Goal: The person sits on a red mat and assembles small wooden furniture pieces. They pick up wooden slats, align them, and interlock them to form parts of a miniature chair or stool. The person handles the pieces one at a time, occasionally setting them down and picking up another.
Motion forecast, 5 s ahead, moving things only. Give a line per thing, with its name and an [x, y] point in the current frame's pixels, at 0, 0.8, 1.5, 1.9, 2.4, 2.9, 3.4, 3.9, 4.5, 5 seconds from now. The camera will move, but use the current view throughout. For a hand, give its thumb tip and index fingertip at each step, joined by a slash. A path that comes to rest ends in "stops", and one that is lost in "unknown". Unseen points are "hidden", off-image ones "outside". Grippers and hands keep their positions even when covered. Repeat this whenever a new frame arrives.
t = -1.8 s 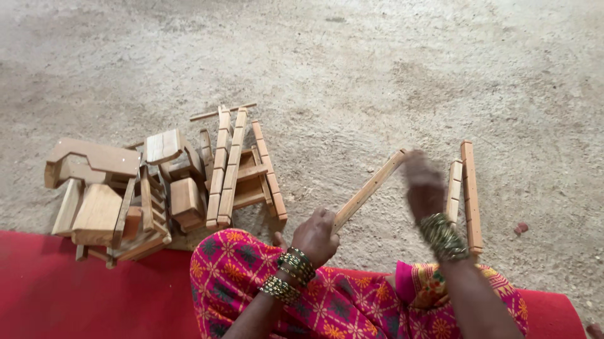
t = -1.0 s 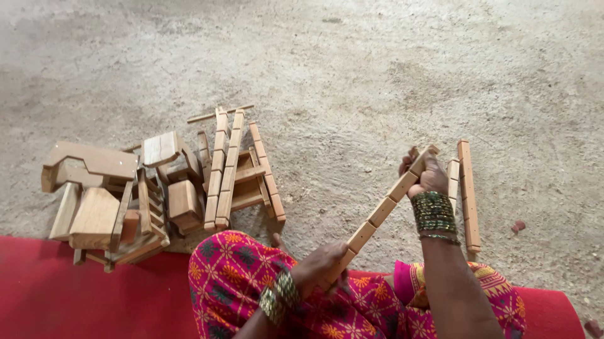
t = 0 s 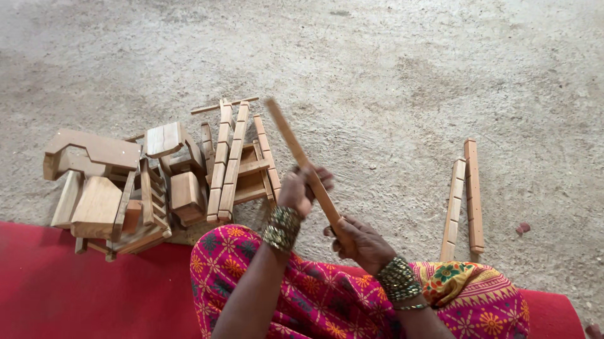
notched wooden slat: [310, 175] [285, 163] [326, 200] [341, 246] [314, 197] [331, 212] [336, 226] [337, 234] [386, 266] [388, 247]
small reddish sandpaper piece: hidden [356, 219] [377, 207] [384, 157] [345, 230] [329, 223] [355, 213] [378, 205] hidden hidden
left hand: [308, 164]/[313, 167] [291, 157]/[282, 158] [318, 172]/[335, 189] [344, 209]/[356, 230] [304, 172]/[316, 184] [329, 192]/[340, 199] [325, 192]/[349, 204] [339, 213]/[350, 214] [373, 267]/[381, 279] [368, 257]/[375, 278]
right hand: [344, 221]/[332, 222] [365, 223]/[353, 202] [381, 203]/[380, 199] [390, 159]/[388, 156] [349, 232]/[342, 221] [344, 234]/[337, 222] [345, 236]/[337, 227] [388, 203]/[380, 194] [450, 185]/[449, 177] [450, 183]/[425, 183]

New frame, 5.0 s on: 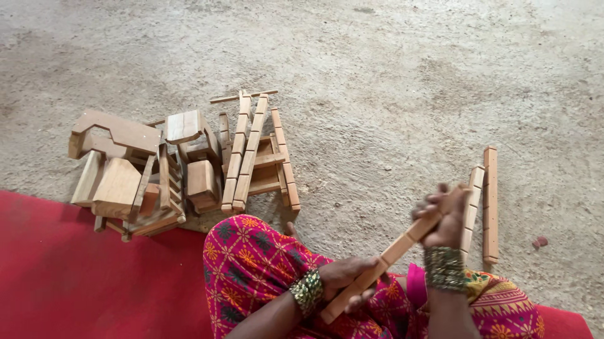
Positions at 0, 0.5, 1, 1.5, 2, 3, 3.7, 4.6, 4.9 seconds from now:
notched wooden slat: [396, 250] [410, 215] [344, 174] [332, 169] [494, 194] [479, 198] [480, 180] [472, 200] [472, 200]
pale notched wooden slat: [237, 151] [237, 151] [237, 151] [237, 151] [237, 151] [220, 144] [214, 163] stops
left hand: [376, 258]/[381, 280] [366, 252]/[364, 274] [346, 206]/[351, 214] [317, 172]/[308, 168] [255, 181]/[234, 162] [238, 166]/[225, 152] [507, 208]/[501, 220] [444, 210]/[442, 213] [335, 162]/[330, 161]
right hand: [466, 190]/[439, 189] [416, 189]/[412, 189] [344, 225]/[356, 224] [354, 224]/[352, 227] [495, 213]/[508, 220] [473, 218]/[478, 235] [489, 206]/[475, 213] [430, 217]/[427, 211] [384, 221]/[383, 213]

